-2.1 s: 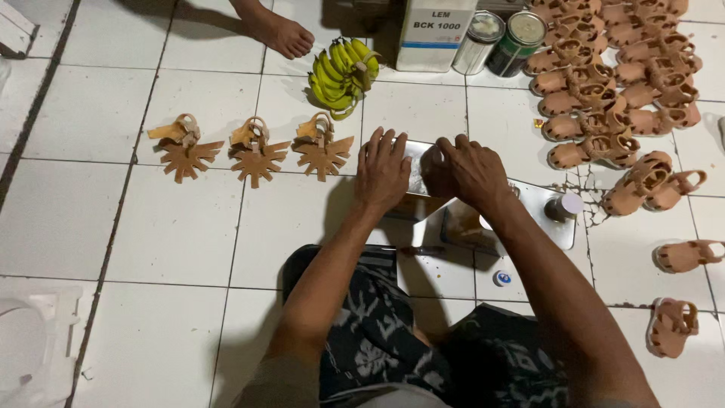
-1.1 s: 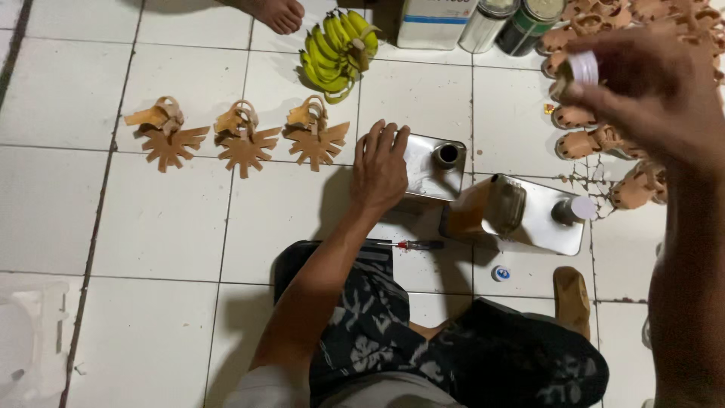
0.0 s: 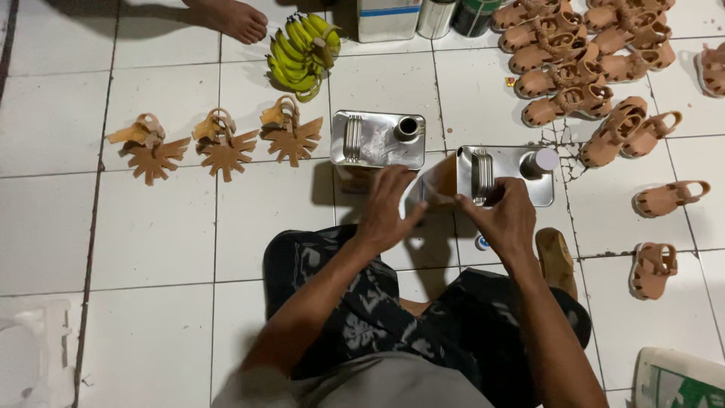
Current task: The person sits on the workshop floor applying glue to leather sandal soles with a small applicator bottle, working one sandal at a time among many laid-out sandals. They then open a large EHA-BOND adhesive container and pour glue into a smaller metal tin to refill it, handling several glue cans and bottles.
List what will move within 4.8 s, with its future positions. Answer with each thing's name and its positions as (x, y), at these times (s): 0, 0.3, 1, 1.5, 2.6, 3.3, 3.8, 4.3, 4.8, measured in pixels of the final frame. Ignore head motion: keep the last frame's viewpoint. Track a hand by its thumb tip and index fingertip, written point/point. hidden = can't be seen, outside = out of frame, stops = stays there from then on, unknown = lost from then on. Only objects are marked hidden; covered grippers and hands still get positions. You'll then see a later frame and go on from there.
small rectangular metal tin: (377, 150) (377, 150) (377, 150) (377, 150) (377, 150) (379, 148) (390, 157) (407, 168) (409, 162)
large yellow Win Bond glue can: (493, 178) (521, 192) (553, 121) (512, 48) (389, 73) (377, 49) (377, 35) (385, 58) (386, 44)
left hand: (424, 201)/(410, 165) (484, 241)/(448, 161) (533, 213)/(520, 173) (367, 101)/(337, 65) (366, 41)/(353, 46) (364, 36)/outside (356, 35)/(296, 4) (370, 49)/(310, 15) (374, 44)/(315, 6)
right hand: (458, 200)/(492, 188) (480, 231)/(521, 205) (579, 200)/(547, 163) (568, 51)/(538, 40) (520, 224)/(512, 221) (343, 177)/(361, 152) (356, 176)/(363, 162) (383, 190)/(381, 163) (392, 186)/(386, 156)

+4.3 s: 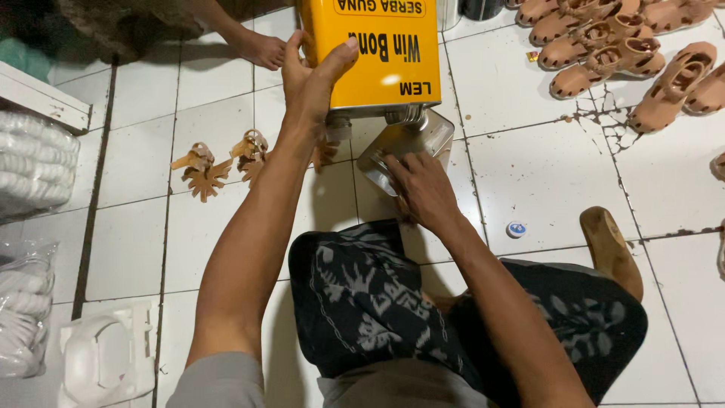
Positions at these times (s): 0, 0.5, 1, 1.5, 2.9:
small rectangular metal tin: (407, 154) (410, 149) (412, 147) (423, 151) (423, 147)
left hand: (349, 47)/(303, 32) (353, 42)/(306, 22) (358, 44)/(309, 25) (362, 52)/(316, 21) (361, 45)/(307, 12)

